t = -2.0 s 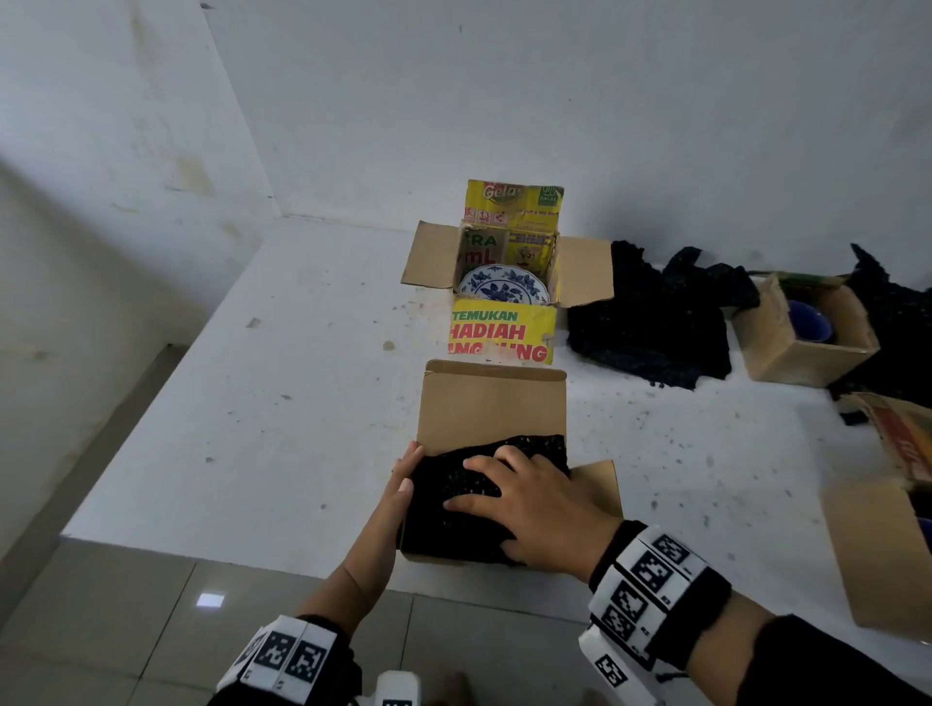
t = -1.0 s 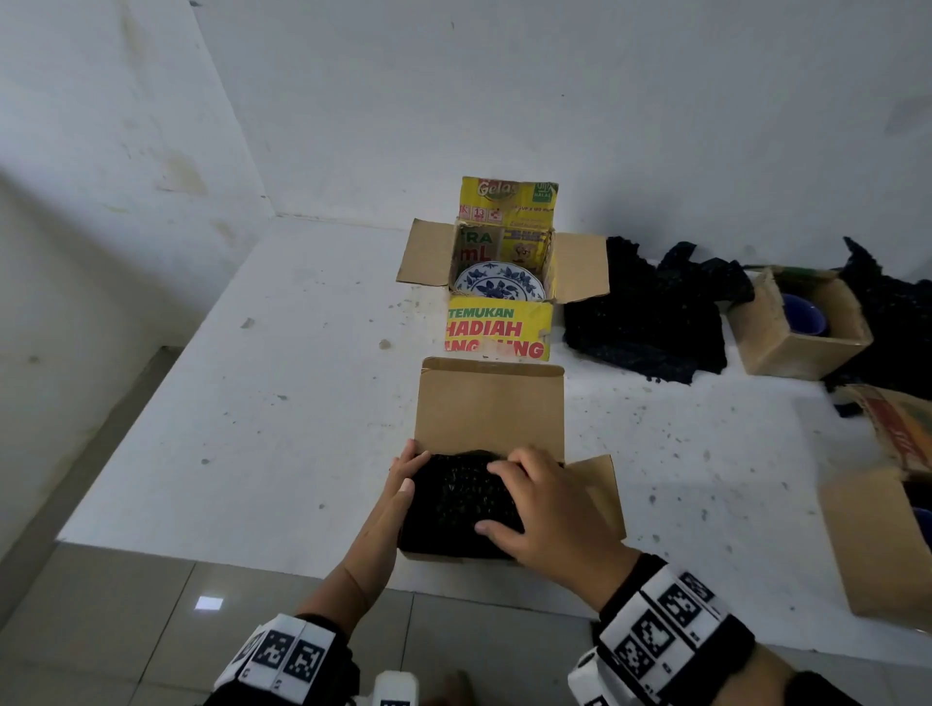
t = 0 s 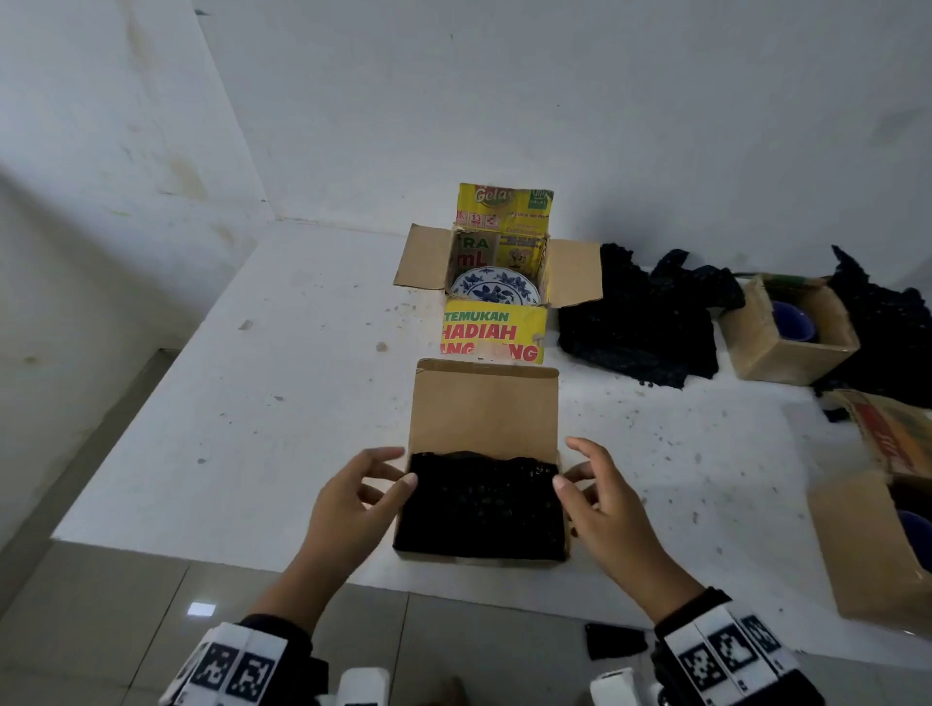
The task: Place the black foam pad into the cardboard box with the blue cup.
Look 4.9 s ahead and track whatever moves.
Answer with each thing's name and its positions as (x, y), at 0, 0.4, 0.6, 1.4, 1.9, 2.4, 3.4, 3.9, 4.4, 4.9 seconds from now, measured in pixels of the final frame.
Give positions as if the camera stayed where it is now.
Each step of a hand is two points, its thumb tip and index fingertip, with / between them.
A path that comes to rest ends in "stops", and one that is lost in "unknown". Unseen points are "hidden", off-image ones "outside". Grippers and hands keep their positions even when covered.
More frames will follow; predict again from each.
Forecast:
black foam pad: (481, 507) (481, 507) (481, 507) (481, 507) (479, 502) (481, 483) (477, 478) (471, 505) (482, 506) (482, 506)
left hand: (412, 472)/(405, 450) (421, 528)/(440, 492) (423, 525)/(439, 492) (428, 544)/(441, 490) (445, 545)/(454, 482) (396, 464)/(442, 463) (407, 464)/(443, 465) (421, 510)/(441, 467) (422, 509)/(429, 455) (430, 506)/(404, 433)
right hand: (554, 478)/(560, 438) (527, 532)/(520, 484) (527, 539)/(522, 495) (523, 520)/(535, 441) (486, 537)/(475, 507) (435, 556)/(460, 563) (452, 542)/(450, 542) (493, 527)/(477, 463) (520, 474)/(512, 430) (542, 472)/(551, 437)

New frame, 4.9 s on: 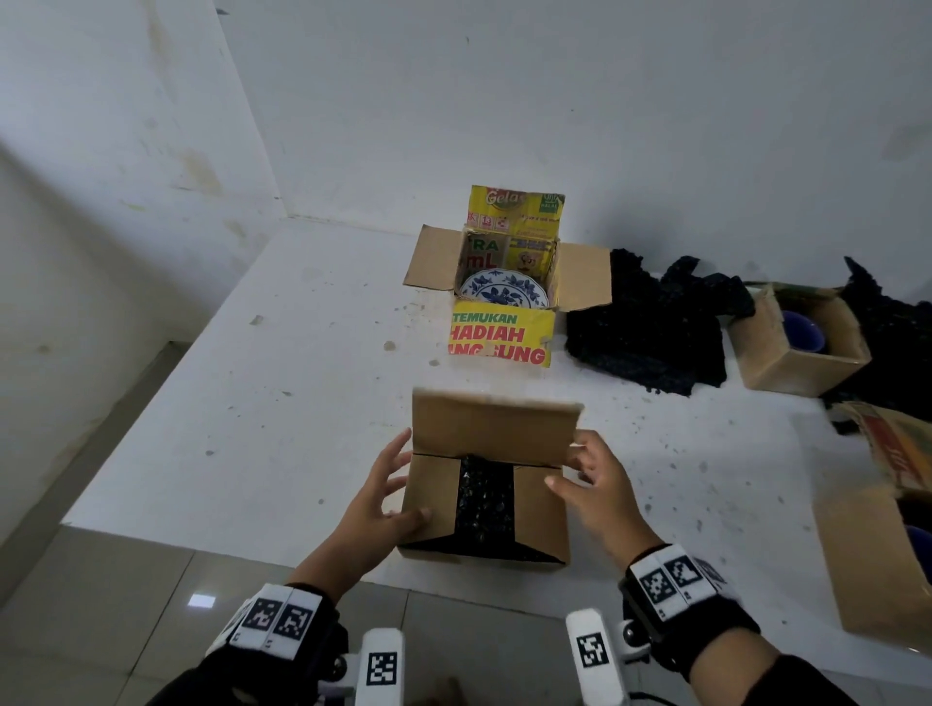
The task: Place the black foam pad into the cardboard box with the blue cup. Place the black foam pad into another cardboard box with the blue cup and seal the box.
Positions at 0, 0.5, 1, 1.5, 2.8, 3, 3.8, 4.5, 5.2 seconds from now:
plain brown cardboard box: (488, 495) (485, 512) (485, 512) (486, 511) (484, 497) (486, 497) (481, 497) (445, 497) (445, 497)
left hand: (434, 505)/(410, 432) (424, 519)/(425, 467) (438, 546)/(424, 468) (435, 543)/(427, 473) (424, 545)/(431, 491) (425, 544)/(430, 490) (434, 543)/(421, 456) (730, 489)/(745, 421) outside
right hand: (546, 475)/(556, 440) (549, 511)/(545, 491) (478, 575)/(481, 504) (479, 576)/(479, 503) (481, 580)/(477, 502) (474, 601)/(480, 506) (513, 589)/(483, 499) (787, 535)/(778, 493) outside

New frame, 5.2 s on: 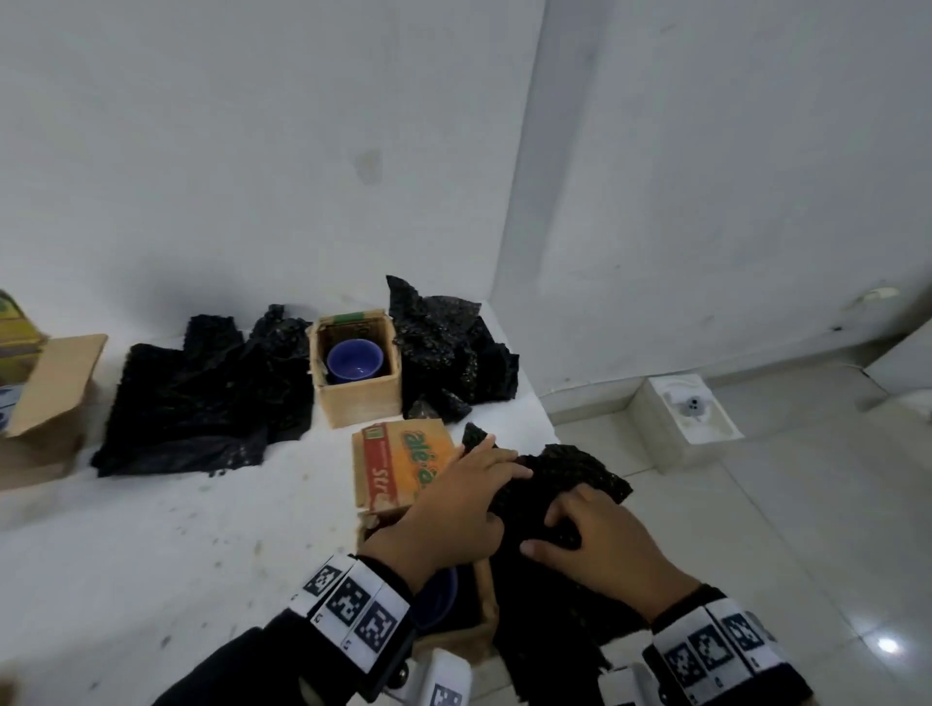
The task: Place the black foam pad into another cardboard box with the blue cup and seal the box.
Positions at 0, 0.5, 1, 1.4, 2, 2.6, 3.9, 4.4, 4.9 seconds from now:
black foam pad: (536, 488) (543, 478) (543, 457) (530, 447) (502, 414) (398, 514) (384, 542) (383, 538) (410, 528)
left hand: (493, 509)/(534, 463) (508, 515)/(534, 481) (508, 498)/(540, 442) (500, 466)/(532, 436) (449, 446)/(462, 426) (378, 521)/(378, 482) (352, 531)/(352, 497) (365, 527)/(362, 505) (332, 563)/(339, 529)
right hand: (526, 547)/(547, 526) (513, 553)/(534, 526) (558, 479)/(540, 462) (542, 472)/(531, 471) (528, 412)/(510, 396) (443, 537)/(452, 543) (365, 599)/(378, 547) (378, 593)/(376, 564) (396, 580)/(398, 540)

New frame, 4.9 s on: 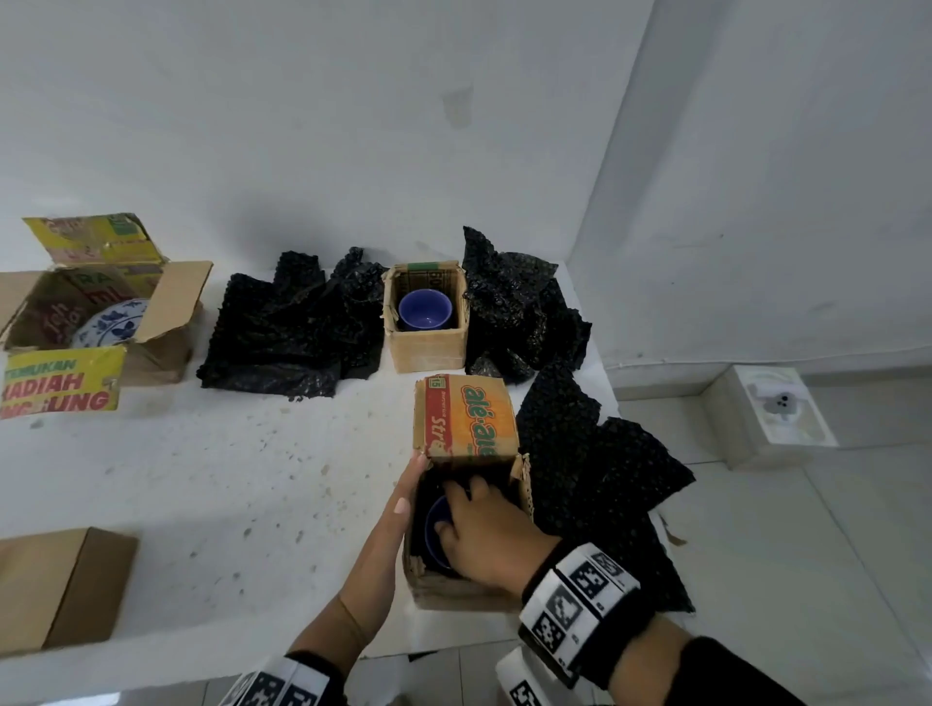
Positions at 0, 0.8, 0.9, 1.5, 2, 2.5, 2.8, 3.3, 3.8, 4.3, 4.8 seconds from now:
black foam pad: (559, 434) (573, 413) (574, 412) (563, 422) (546, 405) (546, 367) (479, 408) (472, 457) (452, 485) (430, 492) (425, 493)
left hand: (385, 494)/(394, 465) (595, 492)/(577, 417) (596, 494)/(576, 417) (555, 494)/(535, 441) (569, 442)/(585, 376) (530, 417)/(535, 352) (434, 443)/(448, 412) (437, 486)/(449, 471) (431, 504)/(433, 450) (410, 518)/(416, 450) (413, 516)/(420, 454)
right hand: (440, 521)/(446, 486) (565, 454)/(562, 443) (566, 448)/(563, 442) (568, 460)/(555, 462) (571, 436)/(555, 409) (568, 366)/(564, 359) (548, 390)/(536, 386) (563, 446)/(548, 424) (471, 536)/(495, 509) (448, 498)/(452, 475) (433, 491)/(446, 503)

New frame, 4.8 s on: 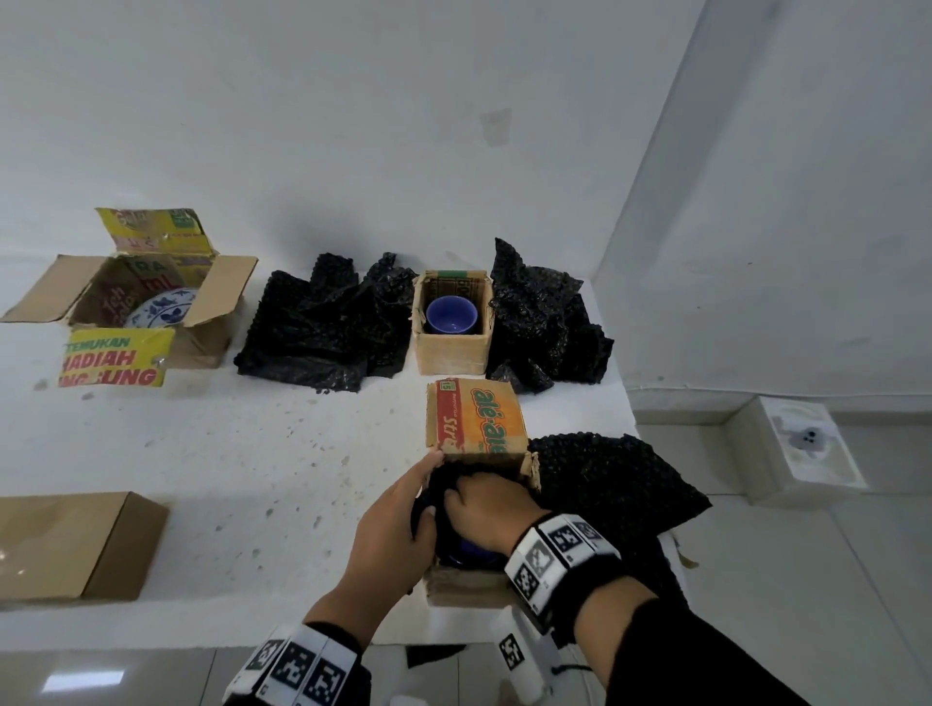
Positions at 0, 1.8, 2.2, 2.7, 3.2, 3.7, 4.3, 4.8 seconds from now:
black foam pad: (440, 488) (442, 488) (467, 477) (466, 476) (463, 477) (453, 483) (461, 478) hidden
left hand: (426, 509)/(438, 450) (408, 460)/(436, 451) (409, 481)/(437, 452) (412, 486)/(434, 452) (415, 489)/(435, 453) (412, 492)/(435, 455) (413, 488)/(435, 454) (580, 467)/(567, 420)
right hand: (447, 487)/(458, 502) (432, 555)/(435, 561) (431, 558)/(435, 537) (453, 481)/(488, 475) (439, 493)/(497, 463) (439, 499)/(470, 472) (430, 531)/(434, 487) (587, 467)/(568, 458)

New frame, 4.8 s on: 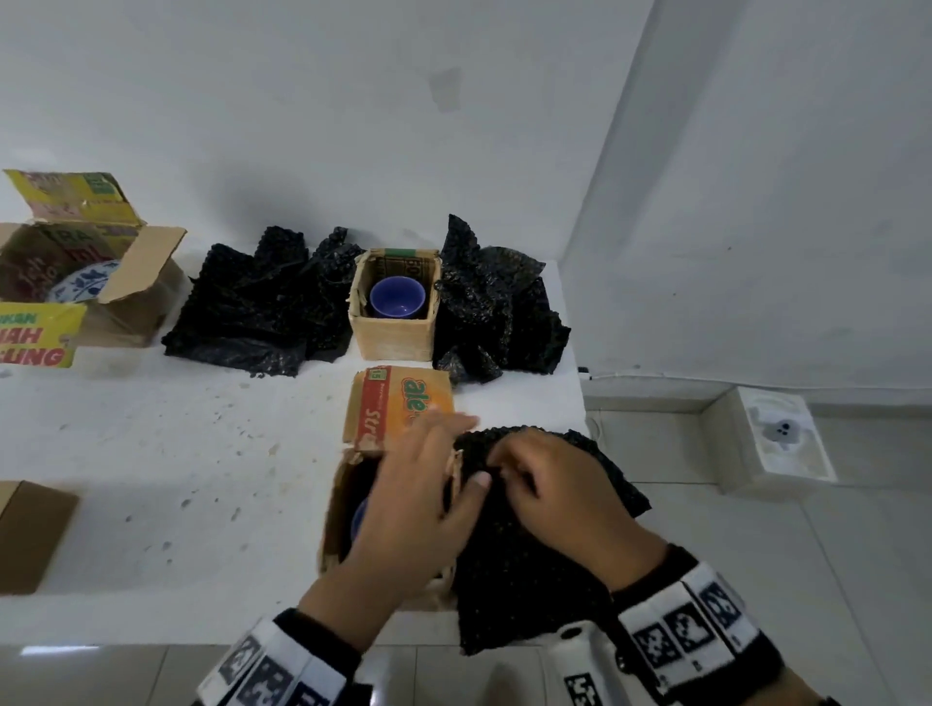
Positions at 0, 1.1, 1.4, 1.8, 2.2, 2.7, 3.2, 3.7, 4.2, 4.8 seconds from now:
black foam pad: (536, 502) (534, 416) (437, 444) (393, 550) (404, 550) (400, 562) (396, 552) (431, 524) (412, 473) (422, 471)
left hand: (487, 474)/(482, 421) (511, 432)/(532, 405) (379, 471)/(412, 459) (366, 559)/(395, 541) (357, 498)/(371, 455) (311, 481)/(359, 451) (331, 473)/(366, 448) (322, 488)/(364, 453) stops
right hand: (505, 470)/(488, 459) (557, 395)/(536, 390) (459, 427)/(458, 404) (418, 540)/(415, 541) (412, 540)/(413, 509) (359, 569)/(426, 571) (401, 548)/(419, 544) (405, 564)/(446, 578) (374, 514)/(403, 484) (375, 499)/(412, 464)

